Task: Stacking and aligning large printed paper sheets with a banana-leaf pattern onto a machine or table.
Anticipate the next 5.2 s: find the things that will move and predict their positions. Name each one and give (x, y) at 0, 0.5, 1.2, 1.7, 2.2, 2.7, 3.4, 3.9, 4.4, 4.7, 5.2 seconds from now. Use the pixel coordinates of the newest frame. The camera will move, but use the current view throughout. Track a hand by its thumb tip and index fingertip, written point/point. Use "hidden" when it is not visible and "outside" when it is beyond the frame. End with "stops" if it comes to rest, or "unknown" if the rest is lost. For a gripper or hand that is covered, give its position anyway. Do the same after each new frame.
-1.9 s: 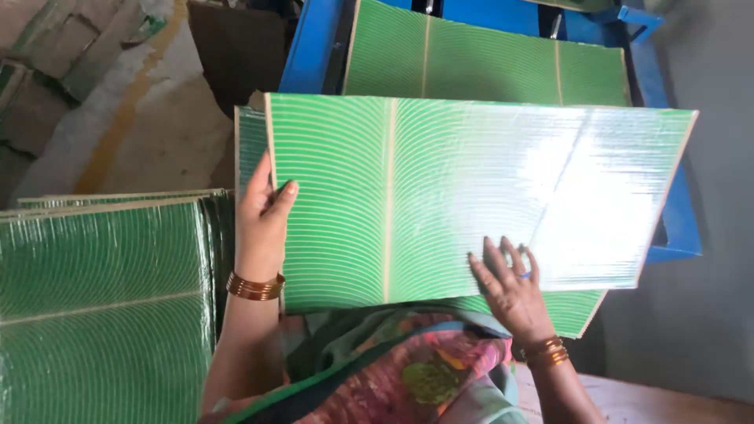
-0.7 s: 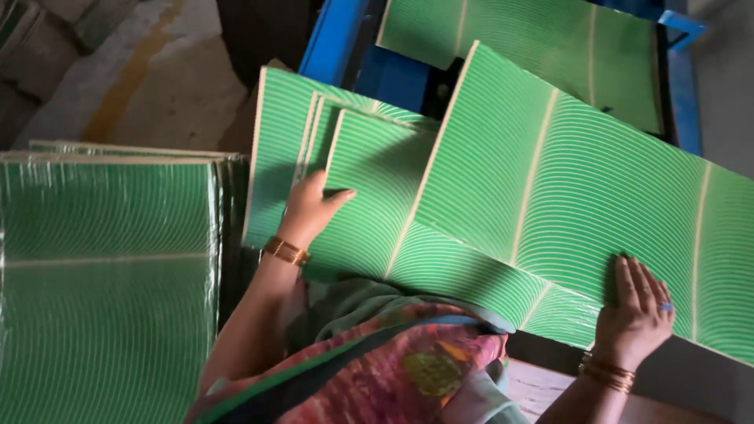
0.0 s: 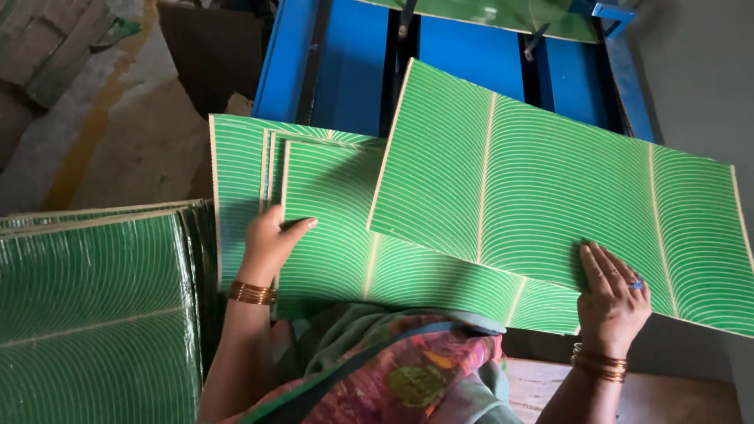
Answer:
green banana-leaf print sheet: (565, 200) (544, 193) (503, 86) (507, 26) (473, 56) (462, 72) stops
green banana-leaf print sheet: (383, 247) (389, 269) (430, 237) (429, 226) (430, 223) (437, 236) (453, 251) (495, 221) (555, 231) (559, 233) (554, 230)
green banana-leaf print sheet: hidden hidden hidden hidden hidden hidden hidden (347, 230) (353, 232) (331, 232) (324, 236)
left hand: (313, 221)/(289, 228) (306, 231)/(285, 220) (310, 232)/(289, 219) (310, 232)/(290, 220) (311, 230)/(287, 220) (305, 227)/(289, 229) (305, 197)/(299, 175) (300, 188)/(268, 174) (348, 236)/(339, 219) (298, 225)/(279, 231) (302, 233)/(282, 244)
right hand: (602, 283)/(585, 245) (595, 274)/(575, 248) (617, 167)/(593, 159) (566, 60)/(545, 54) (522, 119)/(495, 92) (511, 159)/(496, 127) (551, 265)/(544, 247) (582, 268)/(572, 256) (588, 281)/(572, 252) (591, 291)/(572, 258) (584, 282)/(563, 252)

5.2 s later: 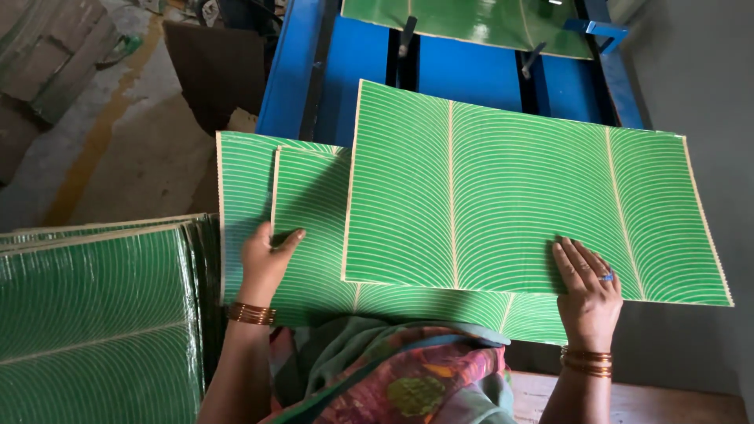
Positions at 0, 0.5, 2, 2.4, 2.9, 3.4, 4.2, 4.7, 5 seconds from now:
green banana-leaf print sheet: (530, 203) (528, 201) (467, 53) (464, 85) (475, 103) stops
green banana-leaf print sheet: (324, 236) (325, 237) (438, 249) (438, 249) (436, 243) (471, 202) (514, 219) stops
green banana-leaf print sheet: hidden hidden hidden hidden hidden hidden (313, 259) (312, 214) (297, 234)
left hand: (302, 233)/(283, 245) (312, 241)/(292, 235) (315, 243)/(293, 234) (318, 242)/(295, 230) (303, 229)/(292, 231) (290, 219)/(285, 196) (315, 233)/(291, 216) (323, 248)/(309, 229) (298, 241)/(287, 234)
right hand: (577, 273)/(556, 244) (577, 274)/(556, 243) (511, 97)/(491, 84) (511, 152)/(478, 124) (507, 190)/(512, 150) (516, 284)/(502, 257) (574, 292)/(560, 265) (579, 304)/(562, 269) (585, 301)/(565, 269)

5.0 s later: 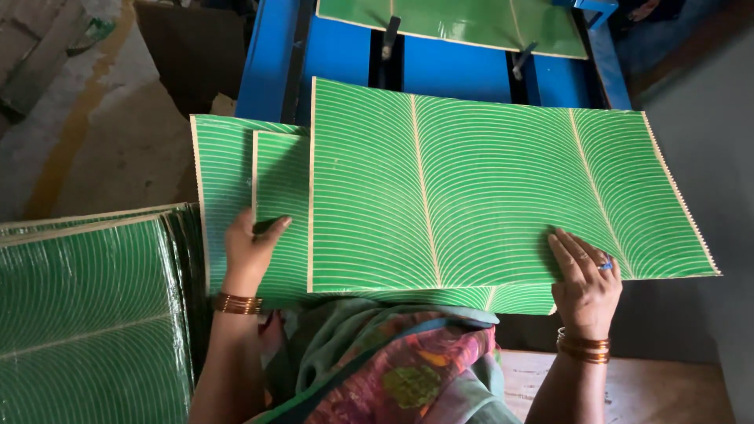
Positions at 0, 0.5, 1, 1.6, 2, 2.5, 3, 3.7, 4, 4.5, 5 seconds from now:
green banana-leaf print sheet: (507, 191) (510, 189) (502, 183) (534, 91) (510, 33) (468, 47) (470, 81) (447, 90) stops
green banana-leaf print sheet: (289, 212) (295, 213) (354, 286) (432, 239) (433, 233) (432, 233) (439, 227) (436, 229) (425, 230) (460, 197) (536, 181)
green banana-leaf print sheet: (226, 183) (226, 183) (226, 183) (226, 183) (226, 183) (226, 183) (226, 183) (226, 183) (226, 183) (226, 183) (333, 236)
left hand: (289, 219)/(278, 213) (293, 226)/(284, 216) (296, 226)/(286, 218) (300, 229)/(284, 228) (300, 231)/(280, 235) (301, 227)/(284, 231) (305, 223)/(286, 222) (303, 222)/(284, 216) (283, 226)/(272, 230) (265, 212)/(257, 187) (238, 214)/(181, 196)
right hand: (573, 267)/(552, 236) (569, 260)/(546, 232) (561, 251)/(540, 227) (594, 152)/(571, 141) (542, 55)/(525, 49) (508, 113)/(473, 89) (502, 160)/(475, 124) (498, 170)/(497, 128) (497, 247)/(496, 192) (517, 254)/(508, 238) (582, 274)/(583, 256)

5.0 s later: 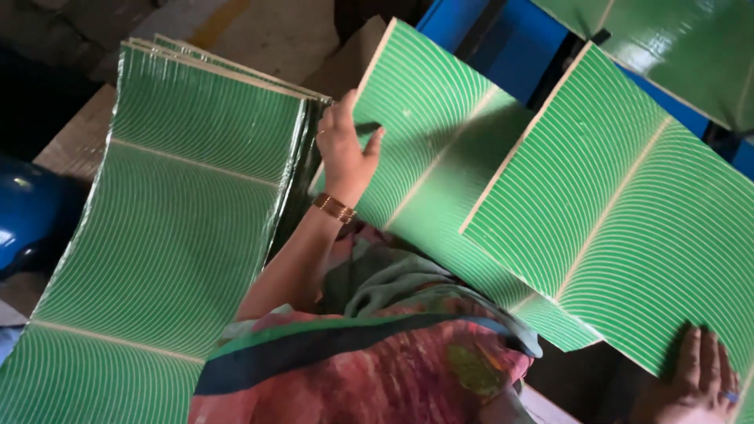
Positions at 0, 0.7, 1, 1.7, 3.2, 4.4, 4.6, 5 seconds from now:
green banana-leaf print sheet: (683, 247) (702, 266) (710, 276) (744, 193) (667, 124) (745, 120) stops
green banana-leaf print sheet: (454, 194) (453, 223) (449, 234) (533, 274) (562, 273) (550, 235) (573, 246) (626, 263)
left hand: (382, 132)/(352, 90) (415, 177)/(416, 157) (422, 172)/(406, 154) (422, 186)/(418, 171) (422, 176)/(409, 177) (404, 135)/(416, 145) (406, 128)/(417, 151) (434, 79)/(435, 83)
right hand: (681, 359)/(691, 343) (688, 366)/(695, 355) (696, 367)/(693, 353) outside/(739, 278) (640, 214)/(638, 180) (544, 328)/(553, 287) (594, 330)/(598, 300) (660, 351)/(651, 328)

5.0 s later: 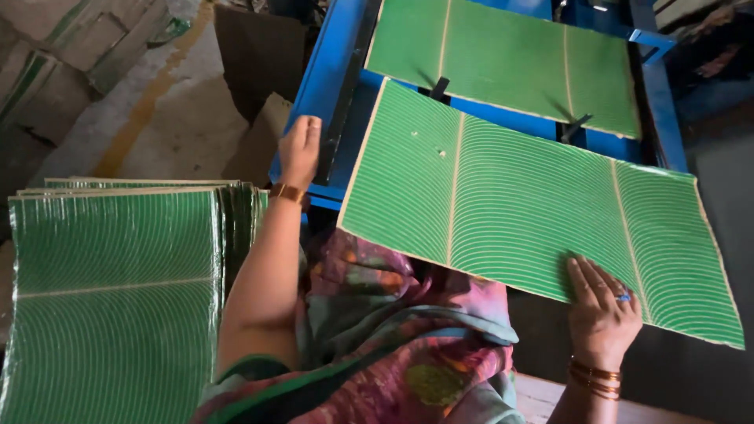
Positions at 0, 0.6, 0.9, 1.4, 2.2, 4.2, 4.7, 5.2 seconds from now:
green banana-leaf print sheet: (533, 212) (532, 216) (533, 210) (538, 205) (551, 43) hidden hidden hidden
left hand: (313, 119)/(317, 121) (322, 129)/(320, 129) (323, 130)/(321, 130) (323, 133)/(320, 132) (319, 133)/(313, 135) outside outside outside
right hand: (587, 276)/(571, 260) (588, 284)/(574, 255) (583, 279)/(573, 249) (606, 272)/(586, 255) (629, 73)/(600, 62) unknown

